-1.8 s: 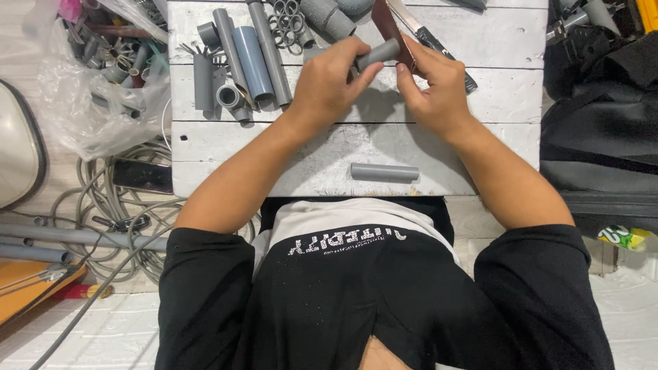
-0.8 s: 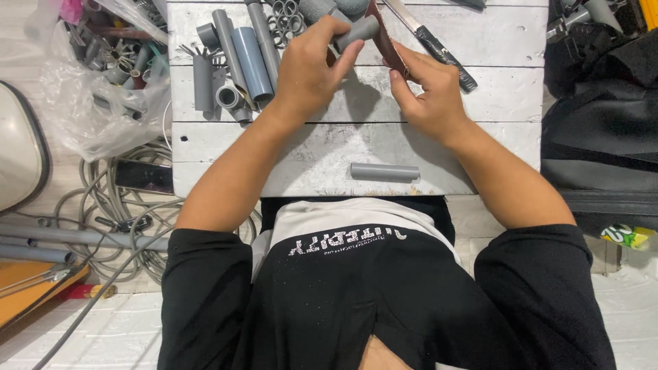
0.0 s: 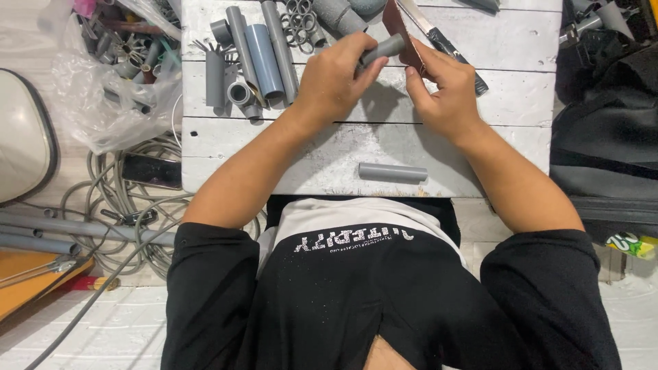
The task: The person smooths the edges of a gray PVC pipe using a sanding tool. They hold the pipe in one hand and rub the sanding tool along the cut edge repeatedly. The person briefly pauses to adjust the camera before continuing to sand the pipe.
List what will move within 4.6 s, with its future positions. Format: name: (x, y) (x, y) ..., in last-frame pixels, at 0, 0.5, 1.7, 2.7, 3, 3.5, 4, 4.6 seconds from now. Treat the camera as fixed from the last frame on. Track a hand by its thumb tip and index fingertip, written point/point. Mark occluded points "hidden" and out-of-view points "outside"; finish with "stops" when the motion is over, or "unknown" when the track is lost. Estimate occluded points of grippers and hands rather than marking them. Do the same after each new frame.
left hand: (385, 61)/(372, 56) (382, 59)/(370, 52) (389, 69)/(375, 60) (385, 63)/(373, 58) (384, 61)/(374, 54) (385, 66)/(378, 53) (379, 55)/(371, 44) (385, 61)/(378, 43)

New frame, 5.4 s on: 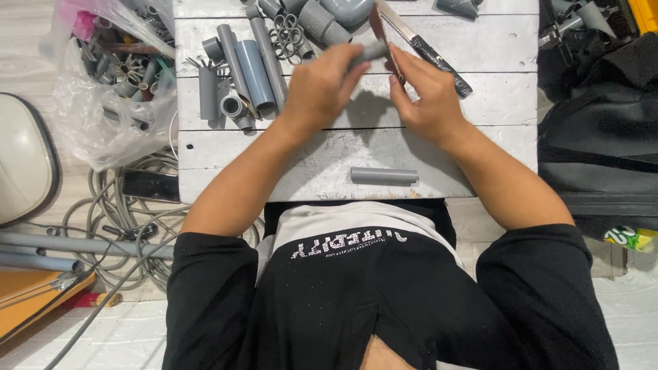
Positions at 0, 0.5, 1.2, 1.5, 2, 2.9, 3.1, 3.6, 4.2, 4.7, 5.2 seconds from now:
short gray PVC pipe: (366, 54) (363, 55) (365, 60) (355, 52) (362, 56) (363, 60) (365, 59) (359, 54) (355, 53) (359, 57) (372, 67)

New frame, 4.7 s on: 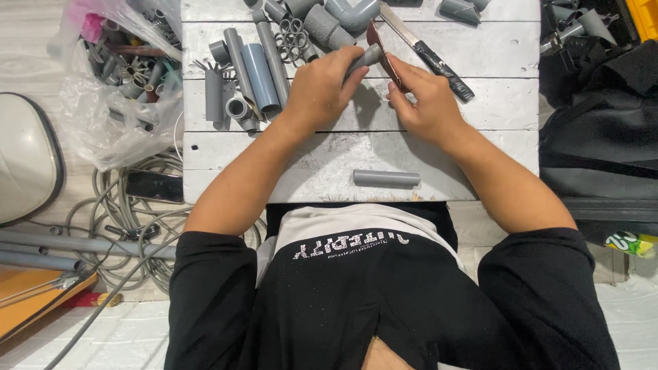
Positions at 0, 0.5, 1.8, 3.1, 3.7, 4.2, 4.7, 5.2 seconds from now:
short gray PVC pipe: (363, 60) (376, 70) (367, 63) (363, 57) (375, 74) (364, 76) stops
left hand: (365, 71)/(362, 57) (374, 80)/(370, 63) (369, 72)/(366, 57) (366, 68)/(363, 55) (375, 82)/(373, 68) (373, 75)/(370, 67) (373, 73)/(359, 74) (376, 75)/(359, 78)

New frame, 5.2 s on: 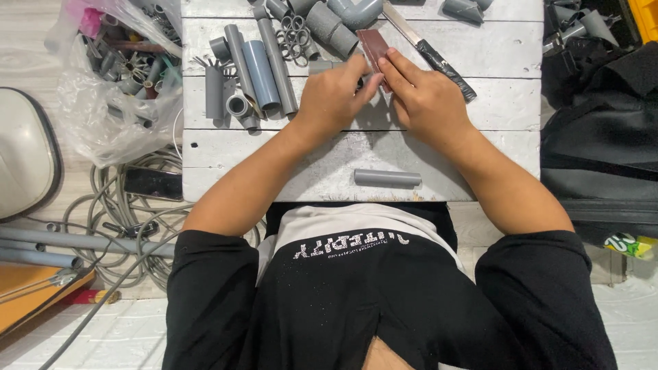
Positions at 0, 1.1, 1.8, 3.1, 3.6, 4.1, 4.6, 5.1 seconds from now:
short gray PVC pipe: (364, 78) (350, 59) (358, 67) (369, 69) (373, 79) (375, 78) (369, 68) (368, 67)
left hand: (379, 74)/(362, 76) (360, 55)/(350, 63) (370, 63)/(359, 64) (368, 65)/(361, 63) (377, 76)/(373, 68) (374, 74)/(370, 67) (371, 67)/(367, 60) (373, 66)/(370, 63)

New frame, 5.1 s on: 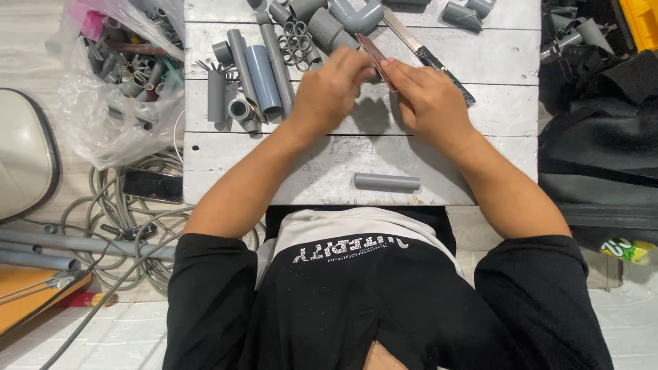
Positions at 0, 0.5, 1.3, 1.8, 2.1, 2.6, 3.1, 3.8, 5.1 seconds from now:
short gray PVC pipe: (369, 73) (362, 65) (368, 75) (379, 87) (367, 62) (370, 74) (348, 40) (372, 74) (368, 68)
left hand: (373, 72)/(371, 68) (366, 63)/(362, 57) (373, 72)/(370, 66) (382, 83)/(385, 72) (367, 64)/(365, 63) (373, 68)/(371, 65) (344, 41)/(345, 39) (374, 70)/(373, 64) (370, 65)/(369, 61)

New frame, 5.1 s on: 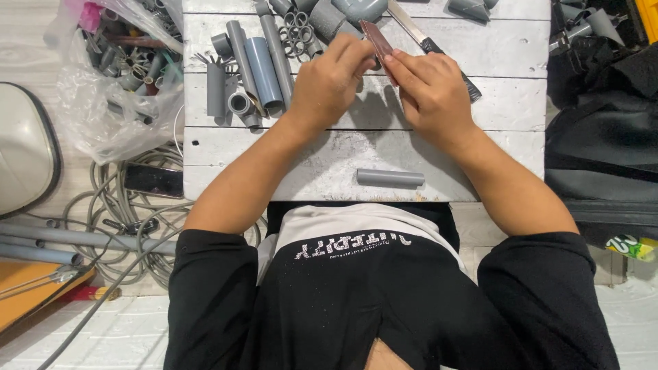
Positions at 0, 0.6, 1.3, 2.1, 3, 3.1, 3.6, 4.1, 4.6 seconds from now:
short gray PVC pipe: (371, 63) (374, 64) (375, 65) (381, 74) (357, 42) (366, 59) (378, 74) (372, 64) (363, 53)
left hand: (373, 60)/(373, 56) (379, 63)/(376, 57) (375, 61)/(376, 55) (381, 68)/(381, 62) (353, 38)/(354, 36) (371, 54)/(369, 53) (379, 64)/(377, 57) (377, 60)/(374, 55) (370, 52)/(366, 45)

